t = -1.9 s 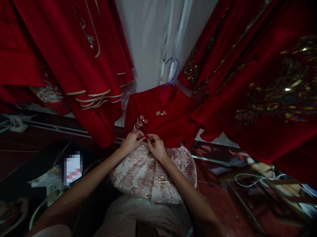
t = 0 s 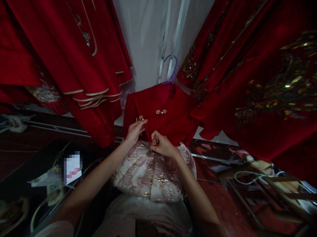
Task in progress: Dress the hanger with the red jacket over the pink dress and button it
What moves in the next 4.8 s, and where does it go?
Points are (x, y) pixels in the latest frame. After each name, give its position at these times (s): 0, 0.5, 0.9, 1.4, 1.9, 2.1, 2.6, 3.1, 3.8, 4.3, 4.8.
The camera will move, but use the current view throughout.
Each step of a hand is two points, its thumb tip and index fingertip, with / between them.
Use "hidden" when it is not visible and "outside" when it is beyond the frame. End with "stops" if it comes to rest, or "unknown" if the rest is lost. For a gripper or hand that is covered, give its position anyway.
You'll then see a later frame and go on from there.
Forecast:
red jacket with floral clasps: (159, 118) (160, 118) (159, 118) (159, 119) (161, 119) (161, 119) (161, 121) (160, 100) (162, 105) (136, 125) (136, 125)
pink brocade dress: (151, 171) (151, 171) (151, 171) (151, 171) (151, 171) (151, 171) (151, 171) (151, 171) (151, 171) (155, 156) (156, 160)
left hand: (146, 121)/(146, 121) (145, 120)/(146, 119) (145, 121)/(145, 119) (158, 118)/(159, 111) (163, 115)/(164, 113) (163, 114)/(163, 113) (162, 113)/(163, 113) (141, 108)/(140, 98) (130, 96)/(133, 97) (140, 94)/(139, 101) (136, 113)/(134, 119)
right hand: (153, 147)/(153, 140) (153, 146)/(153, 140) (153, 147)/(153, 140) (154, 148)/(156, 145) (154, 148)/(156, 145) (152, 150)/(154, 145) (160, 113)/(163, 105) (180, 100)/(190, 103) (194, 102)/(200, 111) (204, 103)/(203, 105) (199, 125)/(199, 127)

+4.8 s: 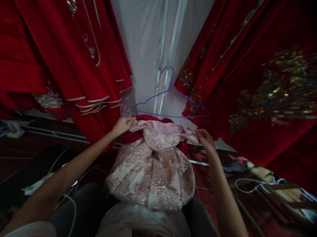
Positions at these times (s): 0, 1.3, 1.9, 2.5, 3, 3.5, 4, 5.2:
left hand: (135, 119)/(133, 125) (161, 129)/(160, 129) (160, 122)/(161, 125) (121, 108)/(122, 115) (140, 99)/(140, 105) (135, 116)/(136, 113) (141, 123)/(143, 120) (148, 101)/(146, 103)
right hand: (195, 130)/(196, 132) (215, 124)/(213, 124) (190, 106)/(188, 107) (192, 105)/(191, 107) (193, 106)/(192, 108) (192, 106)/(191, 108) (192, 106)/(191, 108) (190, 107)/(192, 112)

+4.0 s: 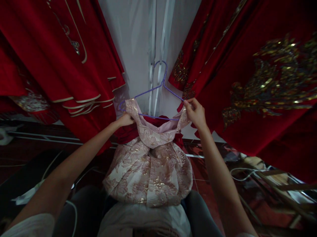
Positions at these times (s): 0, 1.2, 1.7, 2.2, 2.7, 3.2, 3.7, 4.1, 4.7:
red jacket with floral clasps: (127, 132) hidden hidden (135, 110) (144, 109) (119, 111) (126, 123) (132, 122) (129, 124)
pink brocade dress: (151, 160) (150, 163) (148, 175) stops
left hand: (136, 121)/(138, 119) (141, 99)/(138, 101) (140, 104)/(135, 109) (138, 105)/(135, 109) (139, 107)/(138, 108) (141, 109)/(139, 110) (151, 107)/(152, 111) (153, 117)/(149, 110) (149, 117)/(148, 114)

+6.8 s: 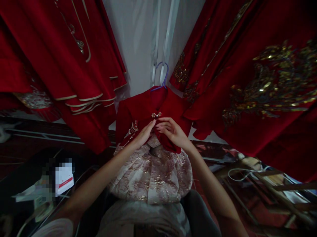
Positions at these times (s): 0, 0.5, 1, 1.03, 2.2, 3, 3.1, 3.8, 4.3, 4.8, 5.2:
right hand: (160, 130)/(159, 122) (151, 139)/(151, 134) (152, 137)/(150, 133) (152, 137)/(151, 133) (146, 131)/(145, 129) (140, 124)/(138, 122) (140, 124)/(138, 122) (143, 133)/(142, 128) (151, 140)/(149, 130) (153, 140)/(152, 136) (155, 141)/(154, 139)

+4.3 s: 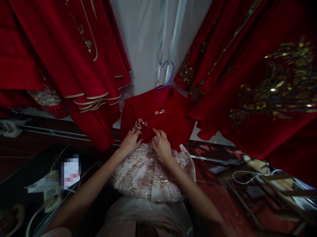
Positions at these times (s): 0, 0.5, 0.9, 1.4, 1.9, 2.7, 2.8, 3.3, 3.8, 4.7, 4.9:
right hand: (155, 139)/(154, 129) (157, 139)/(156, 135) (159, 140)/(158, 139) (146, 139)/(145, 138) (146, 139)/(143, 138) (146, 140)/(142, 138) (146, 140)/(141, 138) (147, 138)/(144, 132) (146, 138)/(144, 133) (146, 138)/(143, 133) (145, 140)/(144, 135)

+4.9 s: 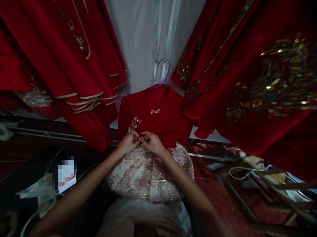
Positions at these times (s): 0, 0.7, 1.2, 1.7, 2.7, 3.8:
left hand: (139, 141)/(138, 138) (146, 150)/(150, 141) (141, 140)/(144, 138) (141, 138)/(140, 136) stops
right hand: (143, 140)/(141, 135) (150, 149)/(149, 143) (151, 143)/(149, 139) (151, 144)/(149, 140) (149, 144)/(147, 140) (144, 139)/(143, 138)

